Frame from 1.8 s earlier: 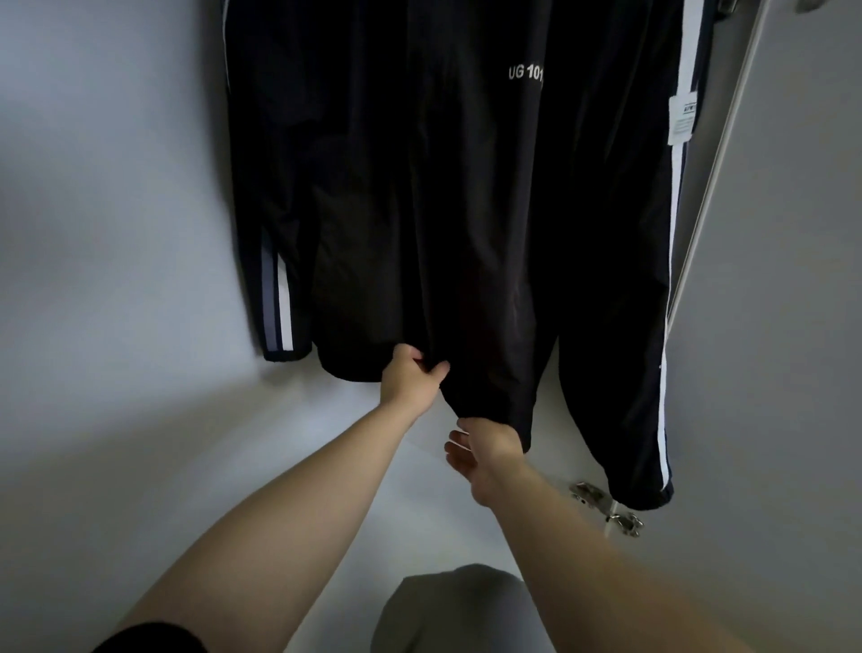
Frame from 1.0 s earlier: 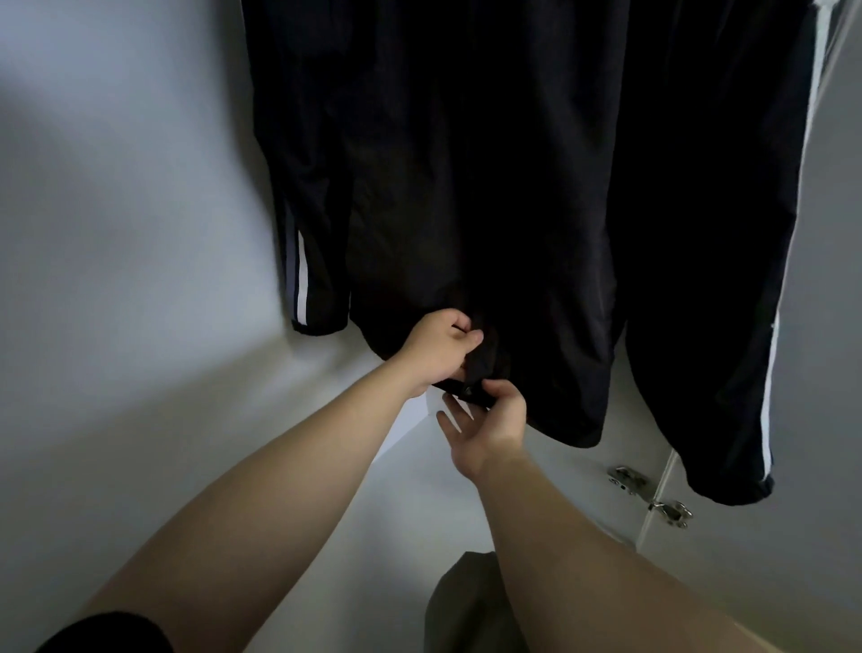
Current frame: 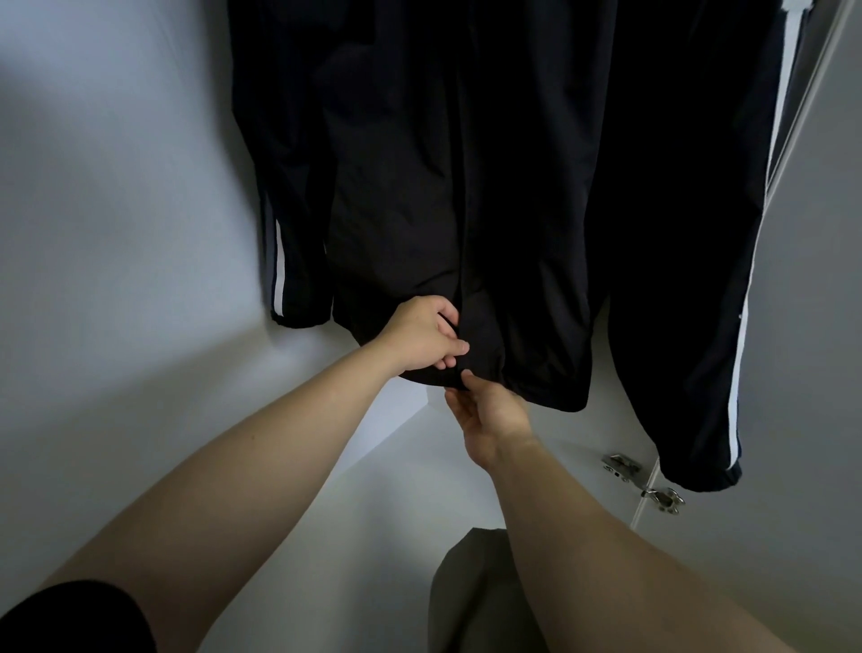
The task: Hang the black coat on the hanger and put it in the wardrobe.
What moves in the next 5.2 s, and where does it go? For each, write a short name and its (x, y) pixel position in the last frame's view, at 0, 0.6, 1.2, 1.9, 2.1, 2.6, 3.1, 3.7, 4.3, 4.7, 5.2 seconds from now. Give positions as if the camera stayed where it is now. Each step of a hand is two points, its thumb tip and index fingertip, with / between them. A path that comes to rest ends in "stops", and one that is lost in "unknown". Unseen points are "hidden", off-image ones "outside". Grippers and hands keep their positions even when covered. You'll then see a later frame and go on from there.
black coat with white stripes: (492, 195) (506, 145) (494, 62) (498, 22) (487, 23) (478, 25) (473, 27) outside outside outside outside
left hand: (465, 348)/(458, 325) (476, 303)/(466, 301) outside outside outside outside outside outside outside outside outside
right hand: (457, 376)/(459, 373) (468, 381)/(464, 405) outside outside outside outside outside outside outside outside outside

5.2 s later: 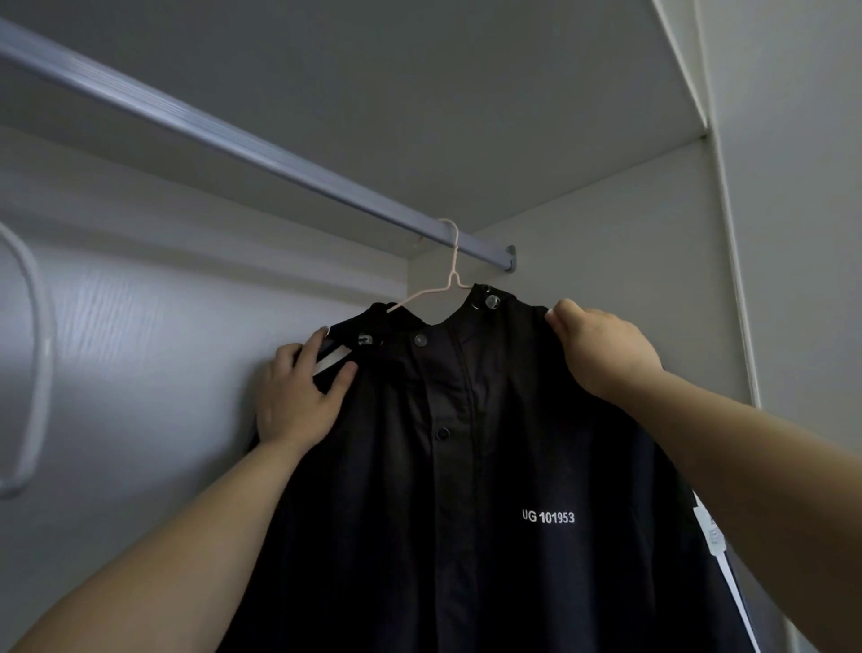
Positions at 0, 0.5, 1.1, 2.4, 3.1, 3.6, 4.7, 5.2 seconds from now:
black coat with white stripes: (471, 485) (453, 473) (469, 478) (476, 486) (457, 486) (444, 484) (429, 469) (427, 477)
pink wire hanger: (454, 277) (467, 279) (468, 280) (444, 275) (434, 272) stops
left hand: (349, 364)/(325, 334) (331, 305)/(315, 340) (327, 340)/(330, 353) (338, 314)/(342, 344) (331, 314)/(336, 345) (323, 320)/(333, 341) (279, 363)/(281, 374) (309, 323)/(307, 335)
right hand: (554, 317)/(570, 330) (559, 335)/(577, 343) (562, 323)/(582, 338) (632, 330)/(625, 350) (623, 360)/(615, 369) (506, 295)/(511, 308) (500, 294)/(509, 321) (508, 303)/(513, 320)

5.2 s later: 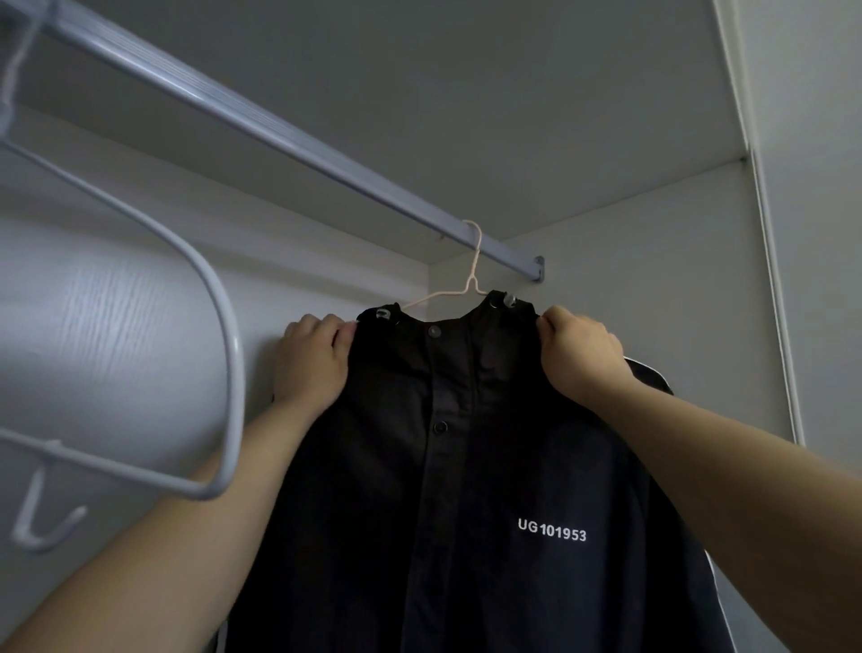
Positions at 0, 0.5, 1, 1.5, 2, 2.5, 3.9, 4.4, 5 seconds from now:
black coat with white stripes: (465, 485) (472, 479) (478, 471) (481, 483) (482, 490) (509, 496) (540, 412) stops
pink wire hanger: (473, 280) (475, 280) (474, 281) (476, 283) (480, 285) (486, 284) (496, 272) stops
left hand: (344, 326)/(340, 337) (376, 289)/(374, 324) (411, 293)/(408, 308) (403, 281)/(412, 283) (367, 295)/(366, 341) (367, 314)/(363, 357) (739, 363)/(727, 414) (748, 333)/(780, 381) (384, 104)/(270, 26)
right hand: (546, 314)/(549, 331) (526, 292)/(509, 283) (516, 297)/(518, 309) (555, 317)/(550, 329) (608, 335)/(606, 364) (633, 333)/(652, 362) (794, 345)/(811, 401) outside (669, 213)/(717, 286)

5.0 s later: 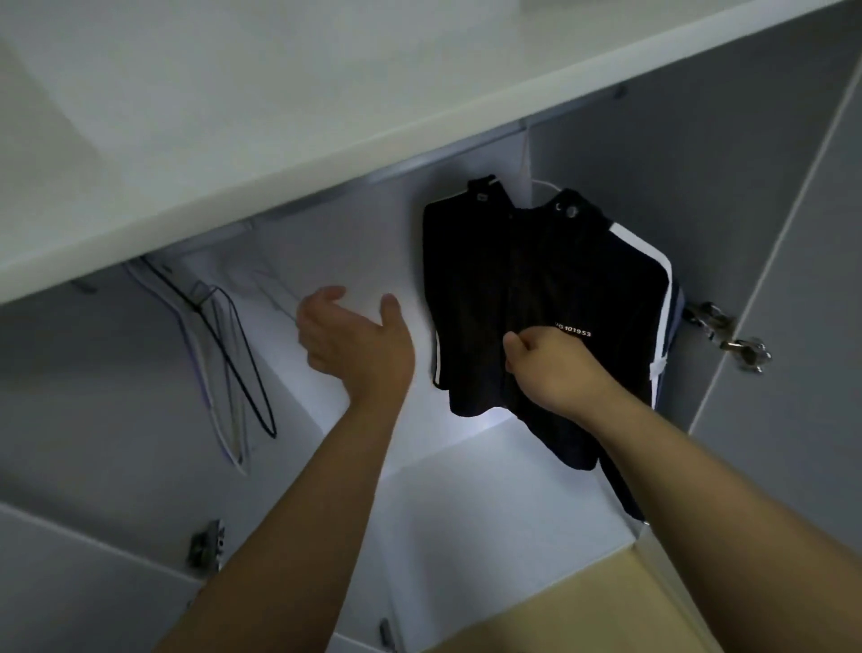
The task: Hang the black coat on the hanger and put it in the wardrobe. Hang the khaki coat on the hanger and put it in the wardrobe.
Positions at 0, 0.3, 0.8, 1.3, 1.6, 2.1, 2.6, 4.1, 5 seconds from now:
white wire hanger: (280, 294) (327, 327) (424, 272) (728, 421) outside hidden hidden hidden hidden
left hand: (388, 300)/(342, 292) (334, 299)/(329, 303) (442, 254)/(443, 241) (772, 439)/(802, 443) outside unknown
right hand: (511, 330)/(513, 368) (453, 321)/(460, 350) (486, 296)/(488, 275) outside outside unknown

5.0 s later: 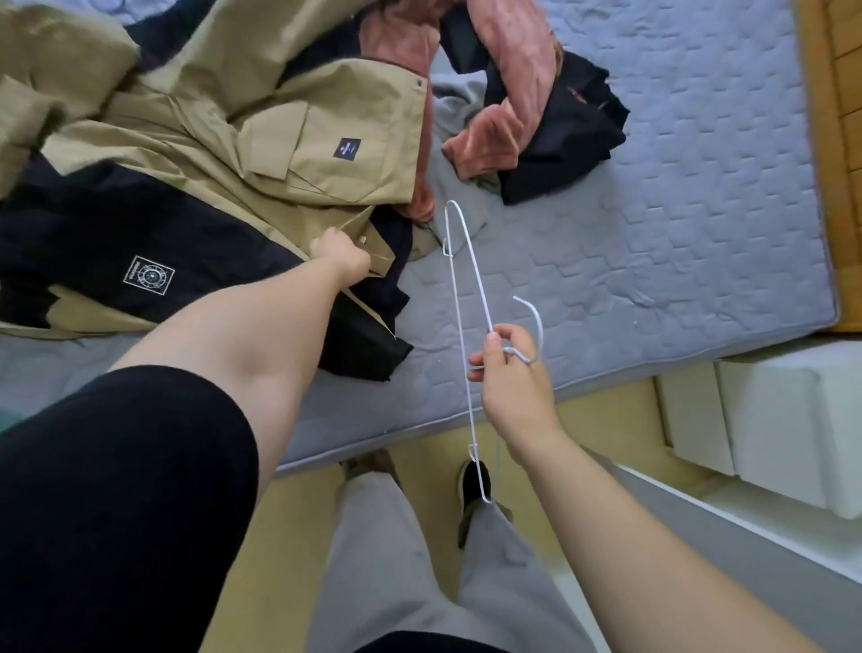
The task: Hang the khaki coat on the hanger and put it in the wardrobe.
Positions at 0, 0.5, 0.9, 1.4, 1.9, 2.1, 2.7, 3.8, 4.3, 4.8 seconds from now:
white wire hanger: (482, 343) (492, 326) (534, 355) (602, 445) (691, 552) (644, 556) (844, 650) outside (802, 639) outside
khaki coat with black panels: (229, 175) (212, 181) (281, 228) (397, 411) (436, 428) (440, 404) (419, 359) (416, 388) (427, 353) (467, 299)
left hand: (356, 248)/(341, 236) (317, 298)/(314, 295) (321, 453)/(349, 428) outside unknown
right hand: (495, 332)/(487, 332) (503, 298)/(490, 307) (532, 334)/(516, 335) (564, 548)/(546, 461) outside/(599, 519) (618, 596)/(590, 570) outside outside outside unknown

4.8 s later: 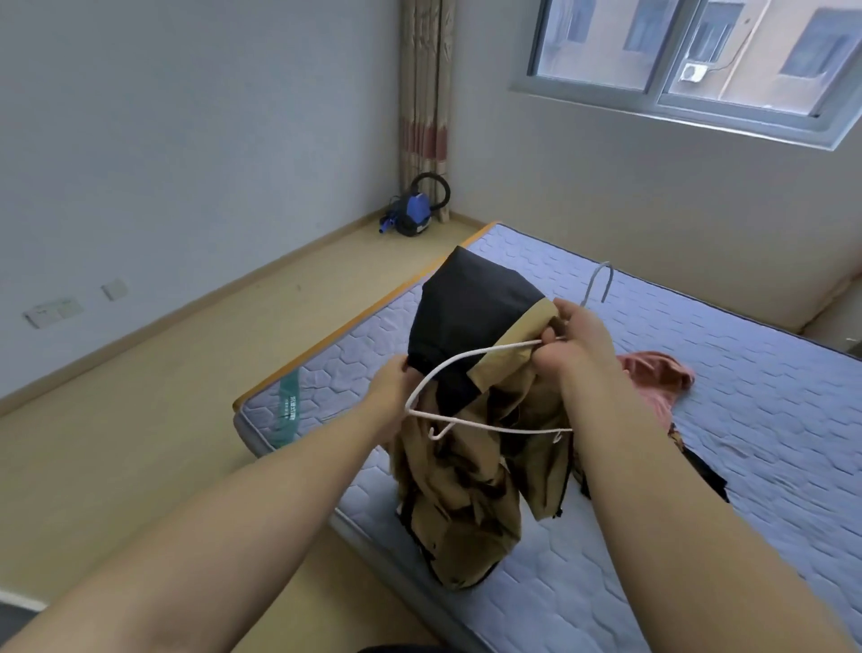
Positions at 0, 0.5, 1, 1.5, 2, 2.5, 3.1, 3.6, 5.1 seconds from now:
white wire hanger: (505, 377) (562, 367) (556, 354) (487, 311) (565, 324) (607, 358) (468, 411) (456, 438) (468, 427)
khaki coat with black panels: (478, 411) (452, 424) (439, 447) (433, 456) (466, 439) (469, 419) (420, 489) (421, 492) (412, 469)
left hand: (418, 368)/(423, 371) (426, 309)/(436, 314) (450, 340)/(484, 334) (415, 367)/(425, 347) (370, 416)/(367, 422) (417, 344)/(406, 329) (350, 364)/(358, 371) (402, 351)/(395, 368) (468, 380)/(403, 375)
right hand: (545, 302)/(544, 303) (624, 311)/(596, 323) (518, 337)/(519, 309) (480, 341)/(488, 342) (549, 310)/(545, 303) (596, 329)/(594, 319) (485, 378)/(508, 409) (471, 417)/(480, 442) (467, 447)/(467, 443)

